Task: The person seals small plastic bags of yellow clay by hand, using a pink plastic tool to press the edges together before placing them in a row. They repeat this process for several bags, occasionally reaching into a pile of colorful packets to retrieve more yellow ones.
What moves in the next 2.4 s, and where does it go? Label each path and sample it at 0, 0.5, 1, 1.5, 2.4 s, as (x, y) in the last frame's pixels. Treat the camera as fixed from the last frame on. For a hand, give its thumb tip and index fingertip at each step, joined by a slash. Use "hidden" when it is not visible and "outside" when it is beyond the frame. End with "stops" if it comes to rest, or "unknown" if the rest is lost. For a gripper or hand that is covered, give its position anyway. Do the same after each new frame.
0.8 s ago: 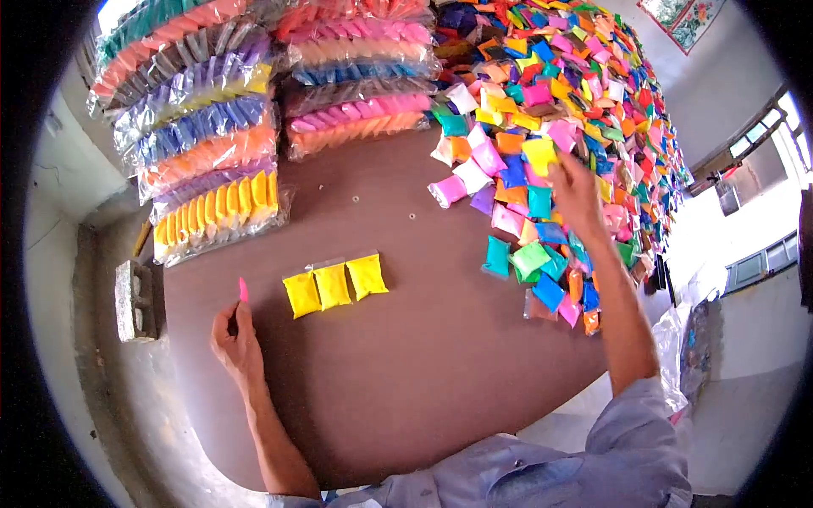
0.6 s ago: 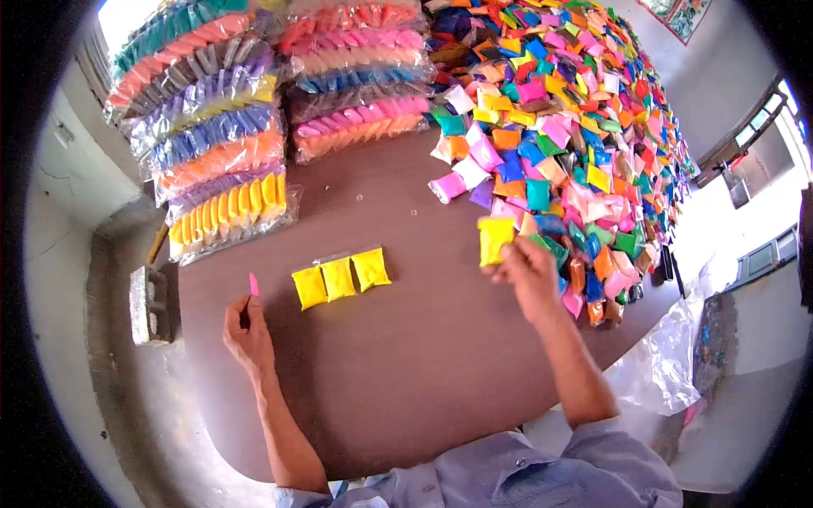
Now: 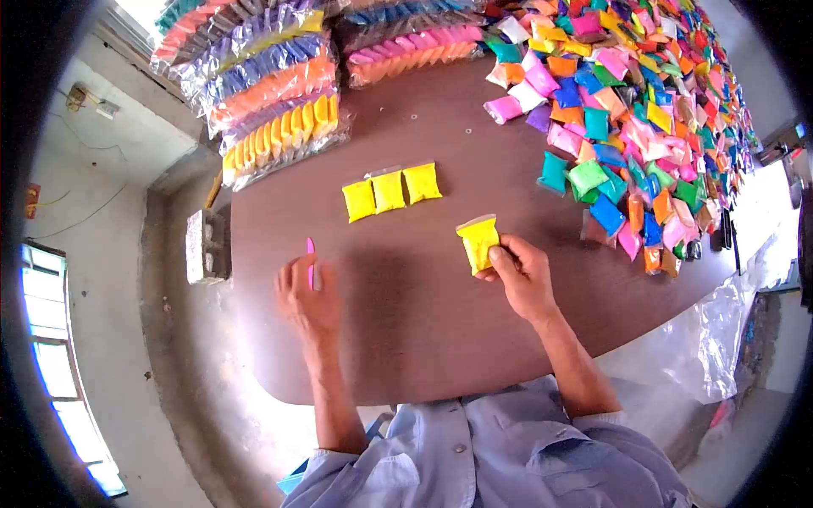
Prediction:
left hand: (317, 261)/(309, 257) (468, 239)/(465, 236) (467, 238)/(468, 239) (480, 250)/(467, 247) (475, 249)/(467, 251)
right hand: (492, 250)/(481, 247) (491, 243)/(483, 238) (488, 248)/(485, 248) (502, 231)/(495, 236) (488, 242)/(486, 237)

